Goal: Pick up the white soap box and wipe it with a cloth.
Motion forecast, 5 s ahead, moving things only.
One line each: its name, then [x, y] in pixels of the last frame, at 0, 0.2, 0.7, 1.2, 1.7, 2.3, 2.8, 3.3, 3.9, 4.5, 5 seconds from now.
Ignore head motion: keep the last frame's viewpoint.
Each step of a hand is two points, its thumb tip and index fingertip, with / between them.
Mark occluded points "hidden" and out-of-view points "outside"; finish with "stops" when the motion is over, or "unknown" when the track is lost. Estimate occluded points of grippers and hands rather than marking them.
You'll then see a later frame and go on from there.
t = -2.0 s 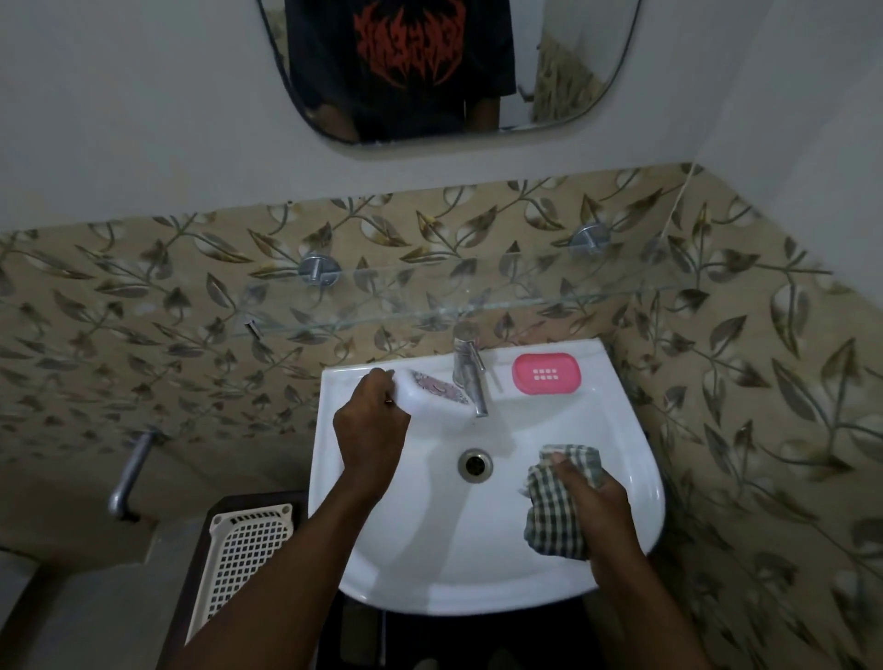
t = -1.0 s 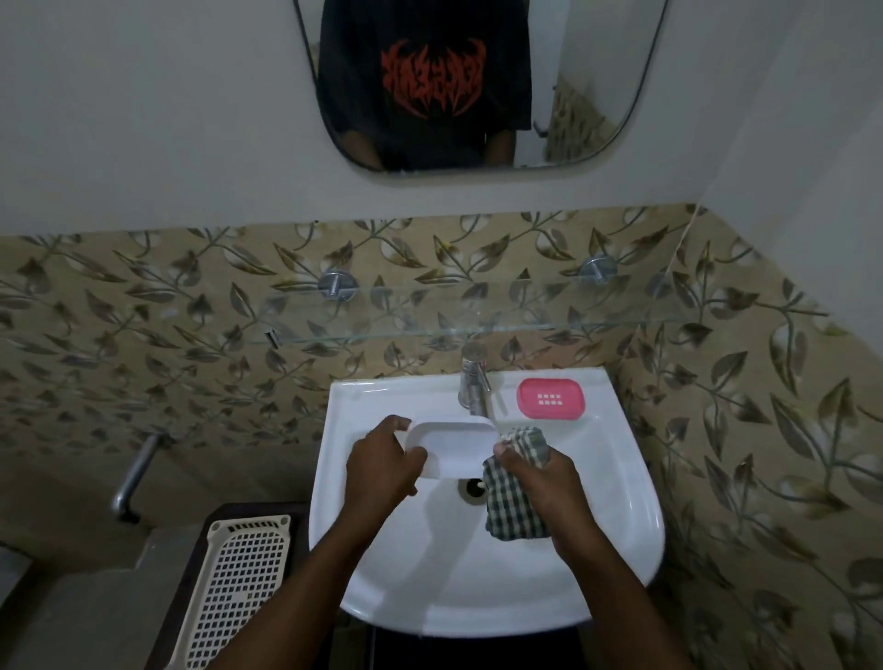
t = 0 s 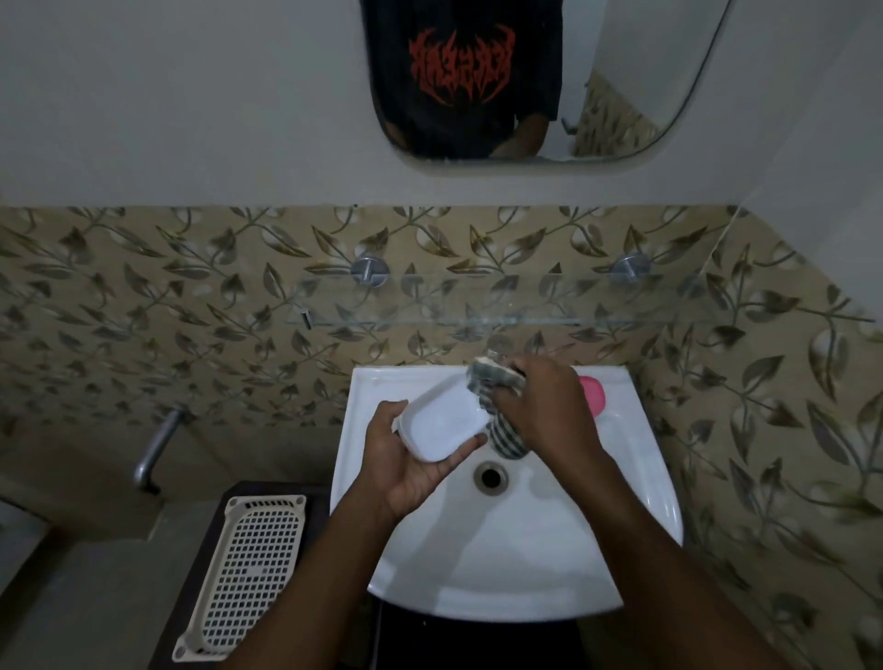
white soap box lid with floral print: [441, 419] [443, 431] [445, 437] [441, 415] [448, 412] [446, 401] [442, 409] [450, 409] [463, 375] [458, 364] [443, 396]
green checkered cloth: [498, 403] [460, 394] [460, 405] [443, 441] [448, 428] [433, 435] [454, 417] [466, 416] [458, 450] [459, 441] [467, 436]
left hand: [420, 400]/[456, 398] [435, 405]/[468, 401] [442, 406]/[467, 409] [441, 404]/[460, 406] [446, 402]/[469, 406] [431, 395]/[464, 404] [431, 390]/[458, 384] [434, 386]/[460, 378] [434, 378]/[450, 360] [436, 370]/[445, 348] [384, 353]/[468, 380]
right hand: [497, 386]/[503, 378] [475, 393]/[470, 395] [470, 403]/[463, 397] [452, 446]/[459, 443] [451, 433]/[456, 431] [429, 427]/[430, 437] [481, 441]/[471, 423] [481, 419]/[467, 410] [443, 397]/[433, 403] [450, 376]/[436, 393] [482, 426]/[467, 426]

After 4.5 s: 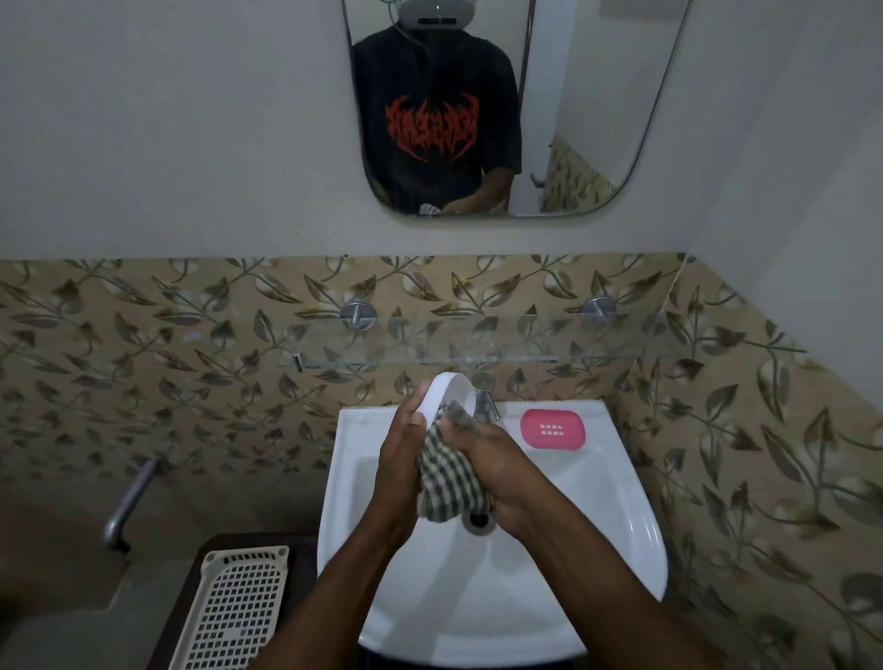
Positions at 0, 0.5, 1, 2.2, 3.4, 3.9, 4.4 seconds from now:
white soap box lid with floral print: [446, 401] [432, 432] [452, 430] [444, 419] [425, 460] [415, 436] [427, 441]
green checkered cloth: [448, 474] [456, 469] [452, 488] [463, 491] [470, 455] [455, 455] [447, 435]
left hand: [425, 407]/[433, 386] [376, 392]/[455, 416] [435, 420]/[455, 429] [442, 423]/[441, 401] [410, 412]/[447, 419] [416, 400]/[456, 401] [423, 389]/[455, 406]
right hand: [439, 412]/[426, 428] [470, 459]/[455, 461] [461, 486]/[425, 468] [449, 431]/[436, 437] [473, 451]/[447, 406] [456, 454]/[437, 403] [447, 446]/[429, 409]

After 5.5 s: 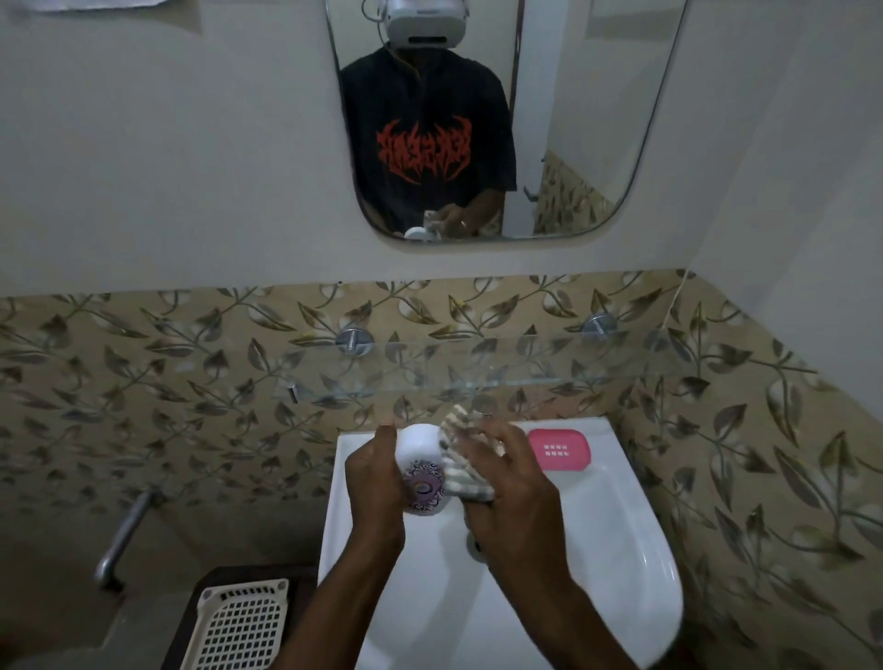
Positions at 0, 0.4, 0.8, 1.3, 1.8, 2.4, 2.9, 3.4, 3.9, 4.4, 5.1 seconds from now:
white soap box lid with floral print: [421, 470] [409, 457] [406, 444] [395, 458] [392, 449] [402, 451] [422, 447] [437, 447] [429, 439] [410, 445] [417, 459]
green checkered cloth: [466, 460] [445, 461] [441, 489] [454, 480] [437, 457] [448, 464] [466, 482] [480, 473] [477, 447] [421, 483] [445, 495]
left hand: [393, 423]/[415, 445] [378, 423]/[406, 445] [363, 430]/[386, 432] [357, 443]/[386, 437] [353, 408]/[382, 429] [350, 417]/[375, 449] [366, 424]/[394, 449] [419, 445]/[426, 460] [401, 420]/[423, 412] [384, 436]/[417, 430] [385, 444]/[419, 437]
right hand: [457, 473]/[451, 421] [441, 477]/[430, 419] [430, 450]/[443, 417] [431, 483]/[432, 426] [450, 481]/[418, 417] [448, 471]/[439, 402] [454, 435]/[470, 398] [467, 435]/[465, 393] [462, 431]/[486, 395] [431, 491]/[411, 432] [460, 505]/[438, 443]

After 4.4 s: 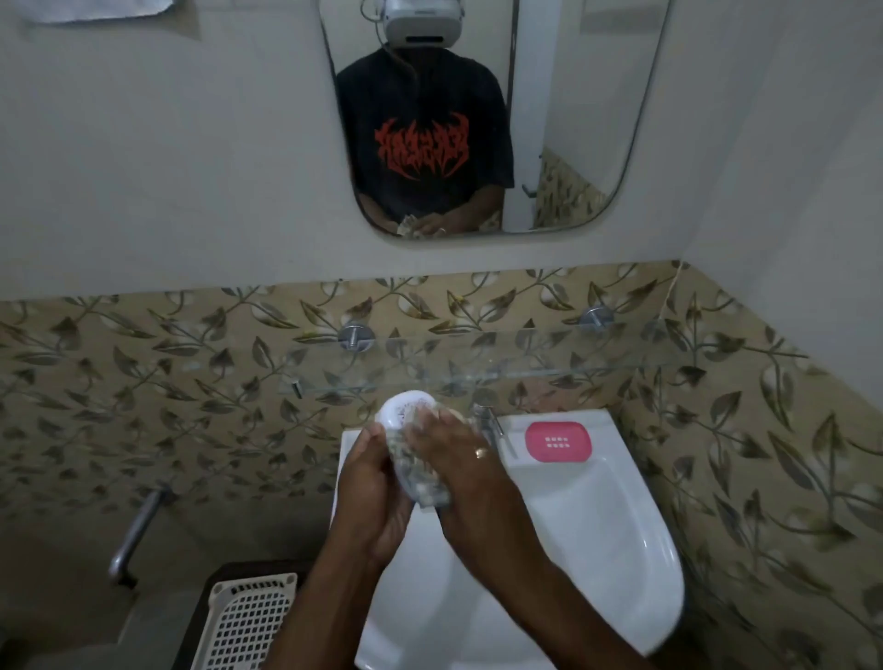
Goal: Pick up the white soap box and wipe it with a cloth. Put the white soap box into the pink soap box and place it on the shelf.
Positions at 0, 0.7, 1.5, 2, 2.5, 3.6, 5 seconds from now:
white soap box lid with floral print: [410, 435] [417, 448] [367, 517] [342, 518] [376, 494] [551, 431] [544, 413]
pink soap box base: [559, 442] [559, 442] [559, 442] [559, 442] [559, 442] [559, 442] [529, 447]
green checkered cloth: [421, 470] [444, 480] [459, 539] [400, 441] [405, 450] stops
left hand: [384, 426]/[416, 420] [385, 434]/[419, 428] [337, 497]/[357, 484] [308, 508]/[334, 489] [342, 479]/[365, 468] [532, 442]/[542, 438] [497, 417]/[509, 416]
right hand: [431, 478]/[410, 421] [459, 491]/[435, 430] [466, 491]/[460, 510] [408, 436]/[415, 441] [411, 447]/[404, 467] [566, 459]/[554, 406] [543, 445]/[543, 385]

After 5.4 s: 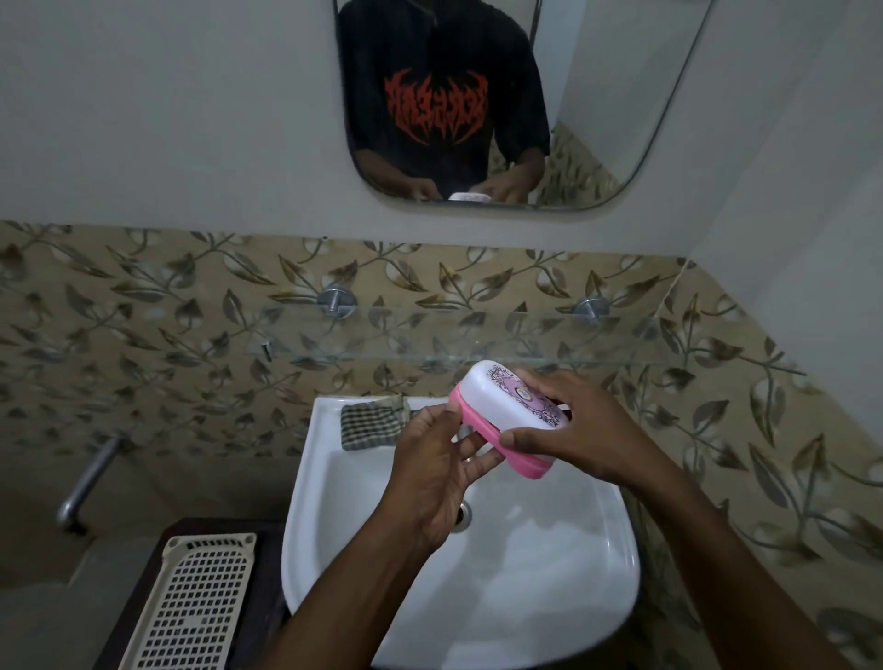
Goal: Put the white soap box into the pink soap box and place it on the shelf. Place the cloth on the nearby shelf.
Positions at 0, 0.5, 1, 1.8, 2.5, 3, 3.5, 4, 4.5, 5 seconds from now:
white soap box lid with floral print: [510, 402] [508, 395] [491, 397] [473, 313] [459, 307] stops
pink soap box base: [494, 437] [491, 430] [463, 410] [472, 347] [459, 335] stops
green checkered cloth: [374, 423] [374, 423] [374, 423] [374, 423] [374, 423] [374, 423] [374, 423] [374, 423] [370, 421] [346, 425]
left hand: [462, 403]/[477, 400] [459, 397]/[471, 395] [450, 392]/[462, 386] [456, 346]/[440, 291] [449, 335]/[431, 289] [444, 342]/[432, 296] [440, 332]/[421, 300] [345, 438]/[345, 435] [351, 451]/[345, 442] [317, 412]/[323, 418]
right hand: [502, 440]/[516, 363] [502, 432]/[516, 356] [489, 426]/[497, 361] [479, 369]/[493, 285] [472, 346]/[489, 283] [472, 349]/[477, 296] [482, 342]/[501, 296] [385, 422]/[388, 426] [381, 451]/[381, 432] [339, 387]/[343, 394]

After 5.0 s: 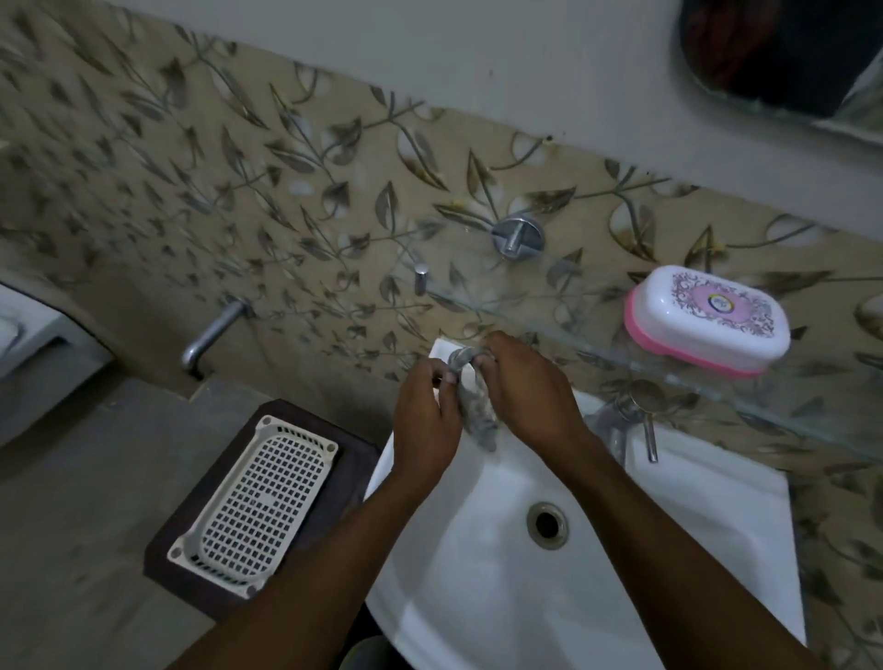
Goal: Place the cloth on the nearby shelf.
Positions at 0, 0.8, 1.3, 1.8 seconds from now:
green checkered cloth: [473, 397] [225, 499] [254, 499] [259, 501]
left hand: [448, 372]/[452, 380] [164, 554]/[173, 541] [214, 536]/[209, 553] [216, 539]/[211, 521]
right hand: [485, 351]/[484, 359] [261, 426]/[273, 411] [285, 442]/[293, 428] [287, 433]/[280, 436]

